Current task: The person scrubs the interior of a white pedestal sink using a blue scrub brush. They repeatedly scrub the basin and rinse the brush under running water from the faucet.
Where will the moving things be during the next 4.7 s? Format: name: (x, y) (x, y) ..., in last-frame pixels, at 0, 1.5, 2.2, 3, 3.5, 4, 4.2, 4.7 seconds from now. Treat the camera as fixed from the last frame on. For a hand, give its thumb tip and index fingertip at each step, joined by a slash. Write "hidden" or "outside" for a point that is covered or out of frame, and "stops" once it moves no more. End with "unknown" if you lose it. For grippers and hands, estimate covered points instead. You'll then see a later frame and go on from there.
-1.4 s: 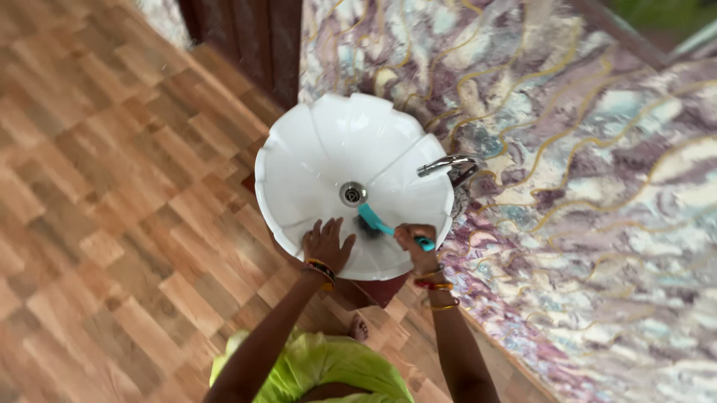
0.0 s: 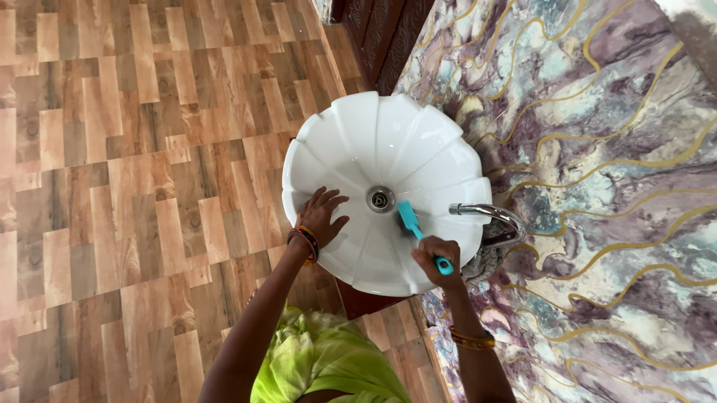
blue scrub brush: (422, 237) (389, 223) (371, 220) (340, 224) (340, 220) (340, 187) (351, 180) (362, 155)
left hand: (346, 219)/(345, 199) (316, 198)/(328, 196) (323, 186)/(328, 168) (309, 174)/(310, 148) (309, 173)/(311, 148) (306, 162)/(310, 157) (320, 148)/(307, 151) (334, 184)/(374, 168)
right hand: (414, 251)/(436, 263) (393, 240)/(395, 231) (375, 225)/(373, 224) (338, 231)/(340, 227) (340, 225)/(338, 223) (308, 193)/(324, 195) (319, 179)/(334, 185) (338, 149)/(343, 161)

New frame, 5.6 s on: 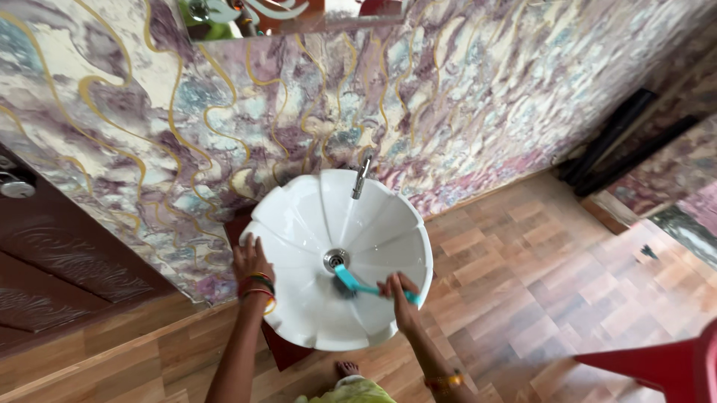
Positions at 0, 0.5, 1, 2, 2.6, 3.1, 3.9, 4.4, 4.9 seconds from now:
blue scrub brush: (376, 290) (347, 289) (371, 282) (368, 278) (359, 266) (377, 233) (325, 229) (323, 221) (293, 250)
left hand: (273, 264)/(258, 237) (256, 260)/(247, 239) (255, 259)/(251, 239) (257, 258)/(256, 241) (257, 258)/(258, 243) (257, 259)/(259, 244) (260, 258)/(263, 245) (260, 258)/(264, 245) (248, 244)/(249, 235)
right hand: (394, 275)/(389, 292) (354, 282)/(348, 290) (371, 271)/(368, 279) (371, 272)/(366, 276) (362, 274)/(361, 270) (369, 263)/(372, 254) (312, 274)/(324, 240) (307, 260)/(320, 229) (289, 285)/(293, 255)

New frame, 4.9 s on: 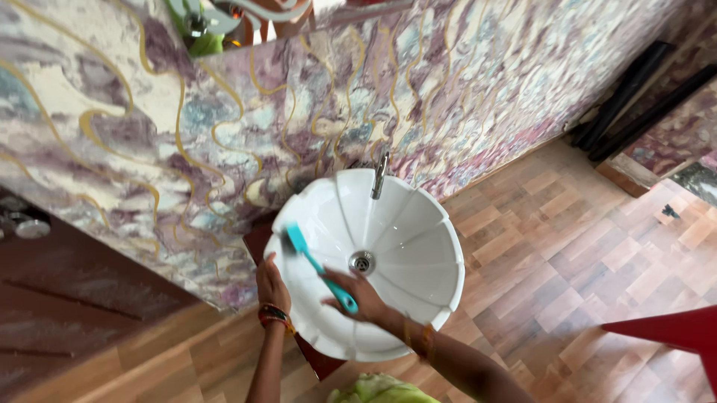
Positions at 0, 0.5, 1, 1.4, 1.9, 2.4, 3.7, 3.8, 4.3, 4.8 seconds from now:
blue scrub brush: (320, 270) (325, 225) (336, 204) (364, 244) (407, 247) (399, 260) (397, 271) (412, 236) (408, 236) (399, 263)
left hand: (273, 265)/(272, 255) (276, 262)/(260, 251) (275, 273)/(256, 258) (276, 276)/(256, 262) stops
right hand: (321, 307)/(321, 275) (317, 261)/(322, 236) (330, 230)/(333, 214) (370, 270)/(365, 255) (419, 261)/(410, 246) (406, 283)/(400, 264) (405, 287)/(400, 274) (413, 266)/(410, 249) (403, 270)/(407, 244) (421, 277)/(398, 268)

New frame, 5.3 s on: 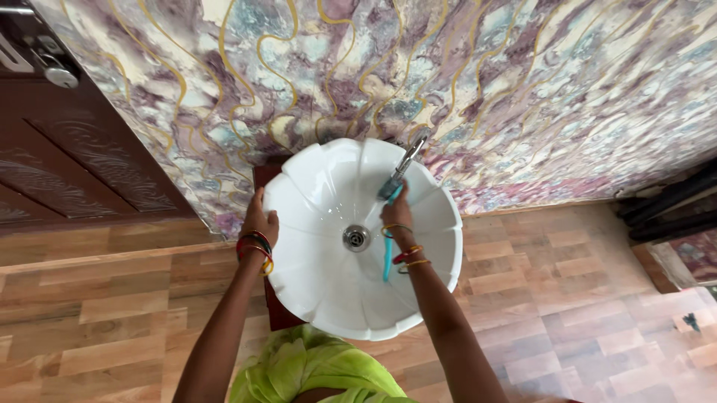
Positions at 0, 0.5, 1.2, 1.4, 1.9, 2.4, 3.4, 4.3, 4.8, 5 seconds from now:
blue scrub brush: (390, 233) (428, 216) (447, 210) stops
left hand: (272, 212)/(257, 187) (299, 218)/(289, 184) (405, 202)/(403, 181) (405, 184)/(399, 164) (406, 208)/(407, 183) (392, 195)/(382, 168) (395, 196)/(397, 175) (404, 204)/(404, 180) (384, 270)/(401, 250) (382, 215)/(384, 187)
right hand: (387, 207)/(403, 180) (414, 202)/(409, 175) (429, 195)/(431, 173) (431, 197)/(434, 175) stops

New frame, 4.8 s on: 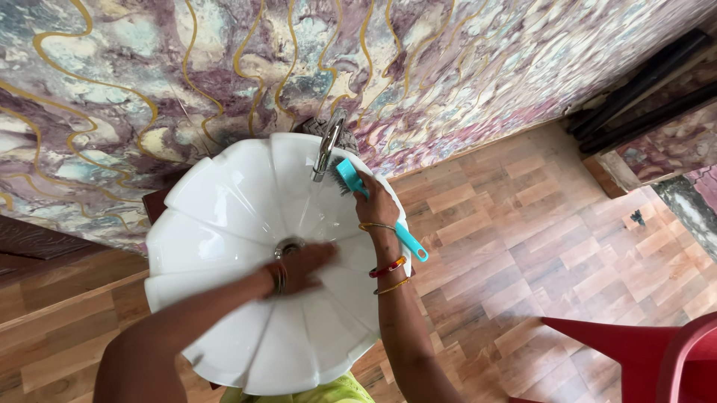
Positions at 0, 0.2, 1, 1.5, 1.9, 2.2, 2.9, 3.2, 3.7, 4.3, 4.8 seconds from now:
blue scrub brush: (381, 210) (381, 212) (331, 234) (355, 219) (338, 245) (328, 265) (325, 243) (335, 239) (294, 209) (287, 212) (344, 232)
left hand: (321, 288)/(339, 257) (310, 221)/(305, 188) (203, 211)/(161, 179) (204, 210)/(165, 182) (205, 210)/(164, 182) (206, 210)/(165, 181) (205, 211)/(165, 181) (205, 211)/(166, 182) (202, 200)/(165, 184) (186, 196)/(169, 183) (183, 215)/(166, 197)
right hand: (356, 193)/(360, 171) (355, 194)/(361, 171) (287, 233)/(290, 211) (324, 205)/(329, 195) (296, 245)/(297, 228) (283, 266)/(282, 245) (291, 235)/(283, 217) (297, 239)/(290, 220) (258, 195)/(264, 175) (255, 201)/(262, 181) (305, 219)/(311, 200)

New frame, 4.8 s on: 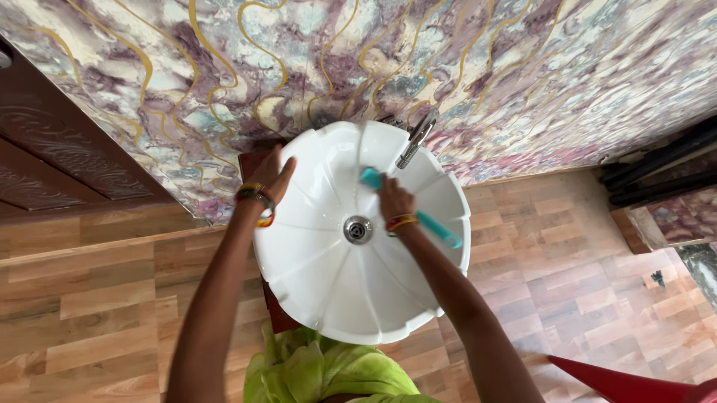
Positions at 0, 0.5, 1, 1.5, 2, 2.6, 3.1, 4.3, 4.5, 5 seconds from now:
blue scrub brush: (410, 209) (317, 246) (314, 262) (370, 274) (399, 261) (419, 235) (408, 232) (437, 206) (454, 195) (357, 212)
left hand: (292, 164)/(274, 148) (267, 170)/(278, 165) (263, 215)/(252, 194) (275, 214)/(251, 193) (280, 216)/(253, 196) (283, 224)/(262, 198) (274, 223)/(271, 202) (267, 225)/(277, 206) stops
right hand: (378, 192)/(385, 177) (288, 217)/(299, 213) (302, 258)/(297, 246) (336, 277)/(321, 276) (361, 279)/(359, 263) (384, 257)/(374, 238) (374, 256)/(358, 238) (426, 246)/(404, 236) (441, 241)/(420, 230) (332, 195)/(332, 177)

